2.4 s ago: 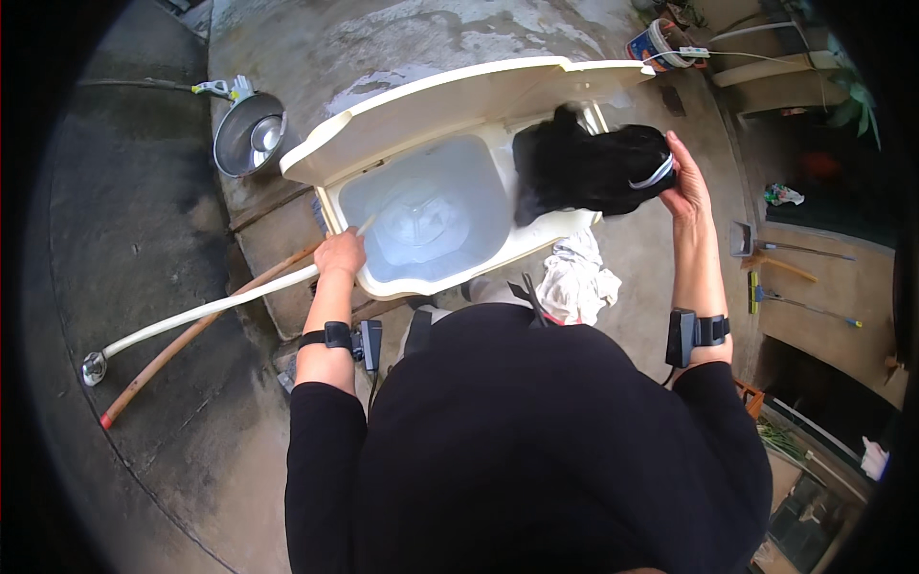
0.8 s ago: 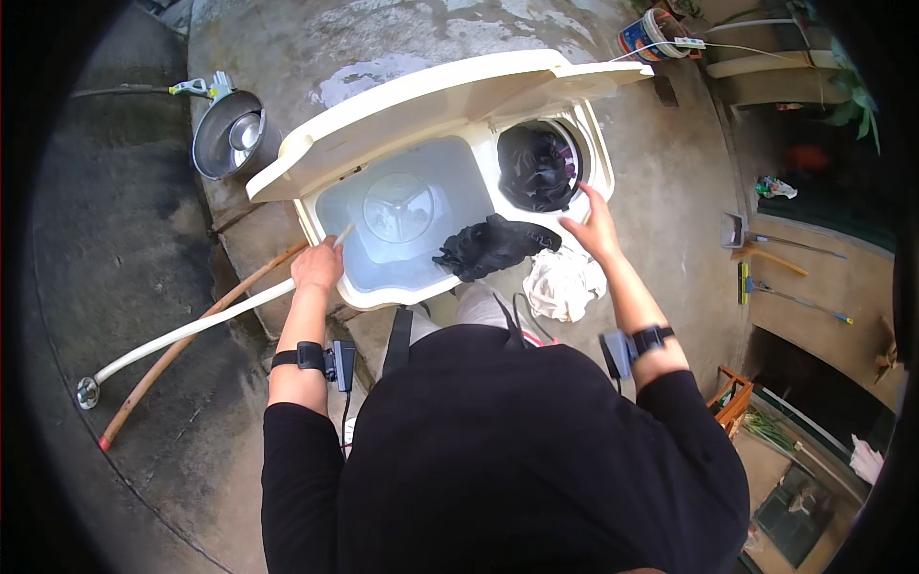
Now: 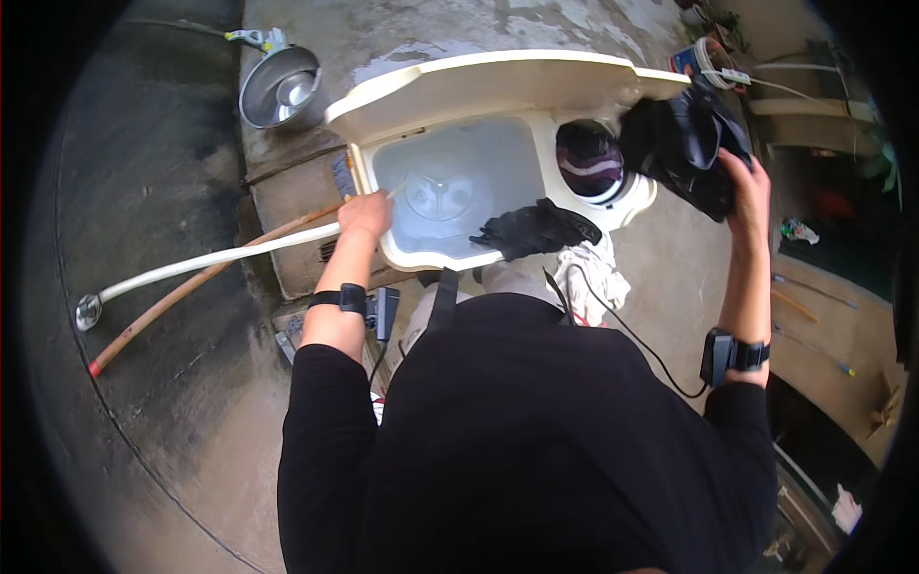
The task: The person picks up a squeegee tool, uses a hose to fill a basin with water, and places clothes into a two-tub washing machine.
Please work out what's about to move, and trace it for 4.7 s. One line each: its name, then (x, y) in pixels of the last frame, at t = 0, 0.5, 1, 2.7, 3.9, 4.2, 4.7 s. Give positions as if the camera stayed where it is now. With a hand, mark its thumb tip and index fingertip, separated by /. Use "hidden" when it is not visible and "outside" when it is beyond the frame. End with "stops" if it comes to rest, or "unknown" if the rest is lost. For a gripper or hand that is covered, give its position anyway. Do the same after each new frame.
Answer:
white water hose: (230, 255) (229, 254) (228, 259) (223, 258) (242, 251) (249, 245) (261, 255)
shiny black garment: (686, 146) (624, 182) (554, 236) (558, 245) stops
purple striped garment: (589, 158) (589, 158) (589, 158) hidden (573, 211) stops
left hand: (389, 199)/(383, 197) (392, 198)/(386, 194) (383, 203)/(377, 196) (386, 197)/(380, 193) (377, 201)/(371, 193) (376, 200)/(367, 193) (364, 219)/(359, 204)
right hand: (725, 148)/(720, 138) (692, 187)/(687, 162) (592, 262)/(593, 249) unknown

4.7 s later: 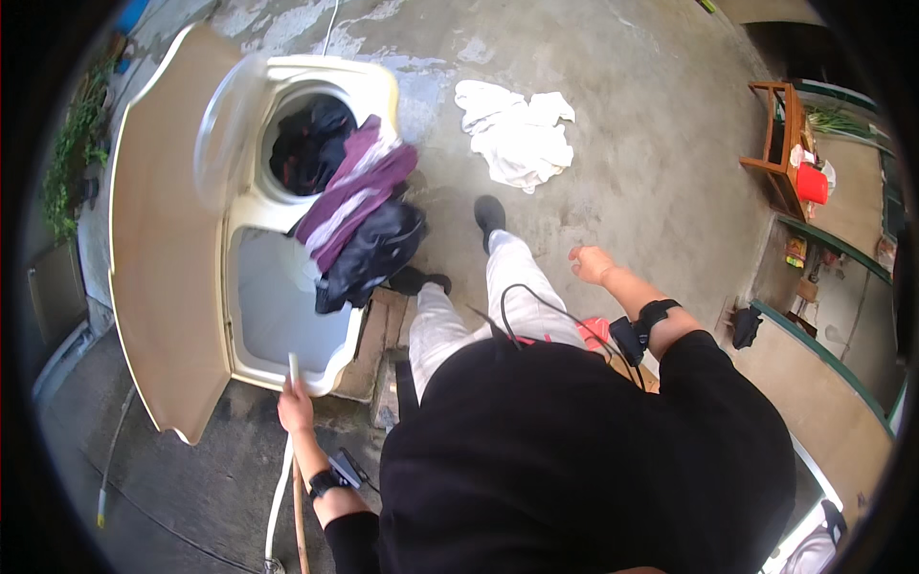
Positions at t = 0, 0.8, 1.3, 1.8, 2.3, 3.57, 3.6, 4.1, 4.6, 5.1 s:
small black garment: (309, 143) (309, 143) (309, 143) (333, 140) (328, 121) (302, 287) (307, 296) (307, 284) stops
bunch of black and grey clothes: hidden hidden hidden hidden hidden (247, 236) (247, 236) (322, 154) (309, 161) (181, 204)
left hand: (296, 378)/(287, 370) (300, 395)/(293, 395) (310, 376)/(304, 378) (310, 375)/(307, 378) (309, 374)/(306, 376) (302, 361)/(304, 356) (304, 362)/(304, 358) (308, 373)/(308, 374) (308, 374)/(309, 375) (304, 361)/(303, 356)
right hand: (575, 264)/(571, 253) (592, 214)/(587, 206) (443, 145)/(437, 131) (358, 157)/(318, 145) (308, 112)/(305, 97) (287, 348)/(268, 319) (289, 340)/(270, 312) (364, 127)/(321, 109) (337, 138)/(323, 113) (182, 16)/outside

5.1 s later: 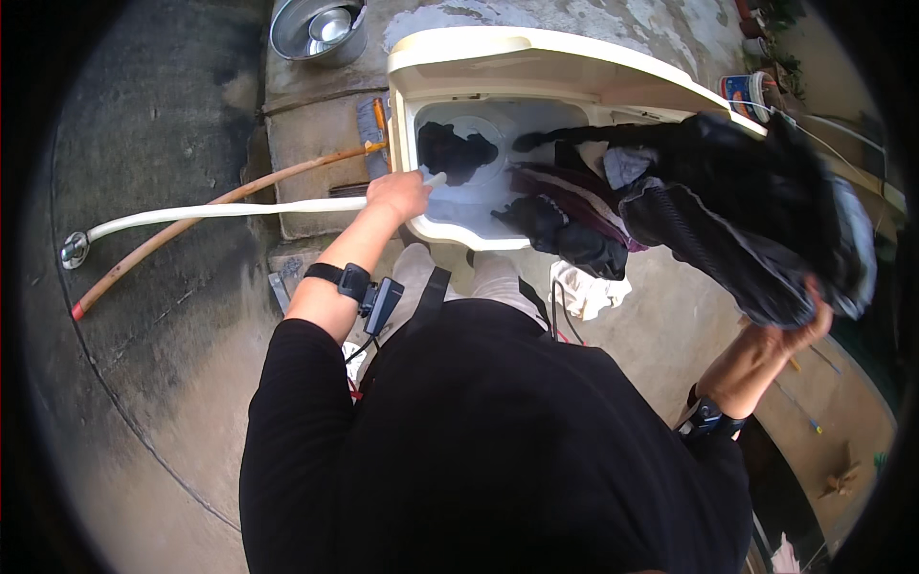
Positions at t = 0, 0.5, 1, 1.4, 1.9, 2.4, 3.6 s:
shiny black garment: (567, 237) (562, 236) (558, 235) (527, 204) (497, 149) (497, 149) hidden
purple striped garment: (574, 198) (574, 198) (587, 201) (552, 178) (497, 139) hidden hidden
bunch of black and grey clothes: (740, 208) (508, 154) (485, 149) (485, 149) hidden hidden hidden
maroon garment: hidden hidden (614, 152) (614, 152) (614, 152) (606, 173) (507, 148)
left hand: (428, 186)/(419, 179) (436, 185)/(428, 180) (423, 188)/(412, 184) (421, 189)/(409, 185) (409, 195)/(397, 192) (405, 198)/(394, 198) (408, 188)/(395, 192)
right hand: (808, 290)/(812, 272) (548, 212)/(586, 168) (602, 250)/(620, 196) (564, 196)/(582, 166) (604, 176)/(621, 169) (604, 148)/(606, 140) (531, 214)/(540, 217)

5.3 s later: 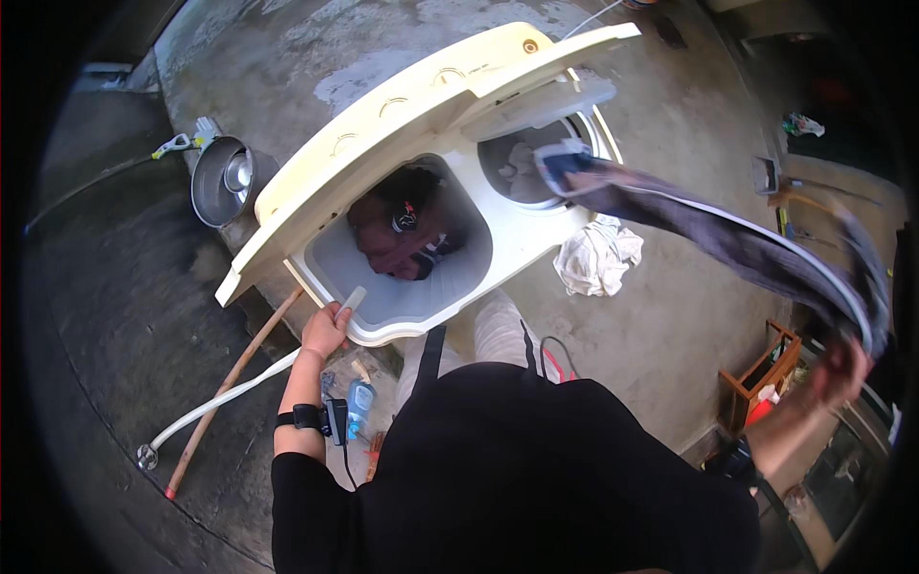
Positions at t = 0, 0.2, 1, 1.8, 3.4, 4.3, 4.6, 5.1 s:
white water hose: (237, 390) (238, 392) (226, 393) (237, 395) (244, 380) (256, 395) stops
blue-grey striped cloth: (725, 237) hidden hidden hidden (493, 357) hidden hidden hidden
light grey cloth: (526, 169) (526, 169) hidden (546, 187) (406, 230) stops
cream selector knob: (395, 109) (395, 109) (395, 109) (395, 109) hidden (420, 111) (422, 112) hidden
left hand: (350, 308)/(347, 317) (350, 306)/(348, 314) (345, 322)/(339, 326) (344, 318)/(341, 330) (366, 287)/(362, 285) (367, 302)/(366, 306) (364, 305)/(367, 310) (360, 305)/(365, 308)

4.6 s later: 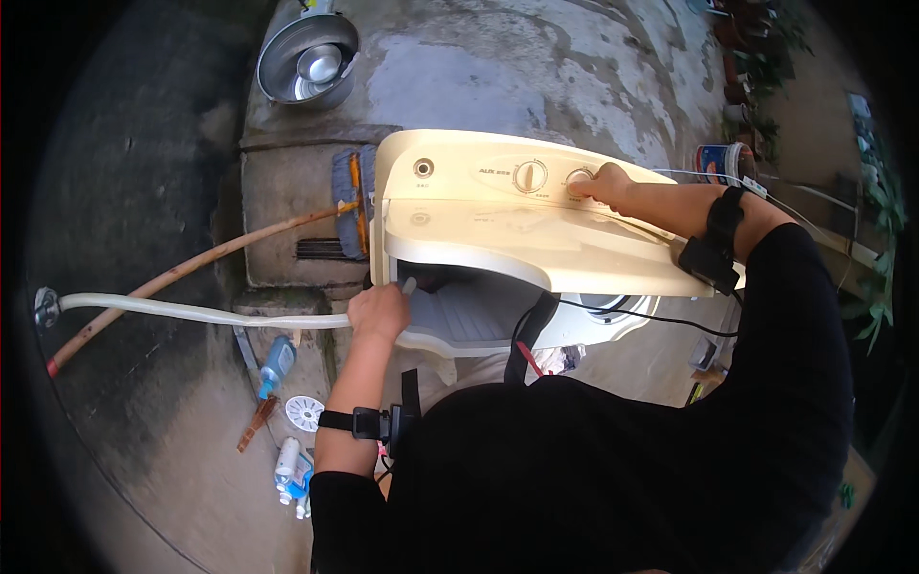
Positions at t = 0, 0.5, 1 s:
right hand: (571, 184)/(588, 197) (534, 161)/(564, 178) (533, 165)/(552, 181)

